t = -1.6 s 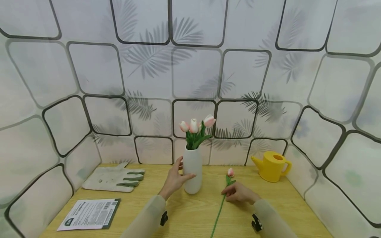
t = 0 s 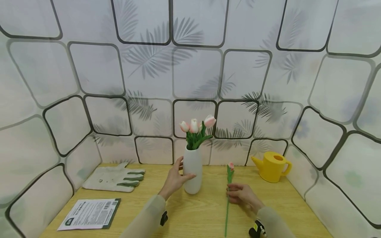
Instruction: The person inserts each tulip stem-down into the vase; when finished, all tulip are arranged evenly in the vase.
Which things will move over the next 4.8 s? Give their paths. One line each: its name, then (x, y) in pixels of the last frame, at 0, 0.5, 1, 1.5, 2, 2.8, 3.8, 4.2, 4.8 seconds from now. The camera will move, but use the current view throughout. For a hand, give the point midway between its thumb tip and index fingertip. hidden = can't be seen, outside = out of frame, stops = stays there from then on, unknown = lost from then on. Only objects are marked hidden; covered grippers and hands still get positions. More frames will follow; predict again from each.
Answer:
pink tulip with green stem: (228, 194) (228, 185) (232, 169) (233, 156) (232, 140) (218, 126) (222, 111) (211, 116) (202, 125)
right hand: (227, 189) (228, 180) (230, 168) (230, 156) (227, 143) (213, 132) (213, 117) (204, 126) (195, 136)

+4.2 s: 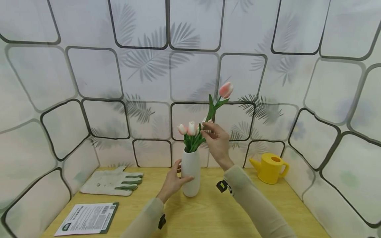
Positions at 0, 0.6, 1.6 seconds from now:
pink tulip with green stem: (208, 118) (199, 127) (192, 138)
right hand: (202, 128) (193, 138) (198, 144)

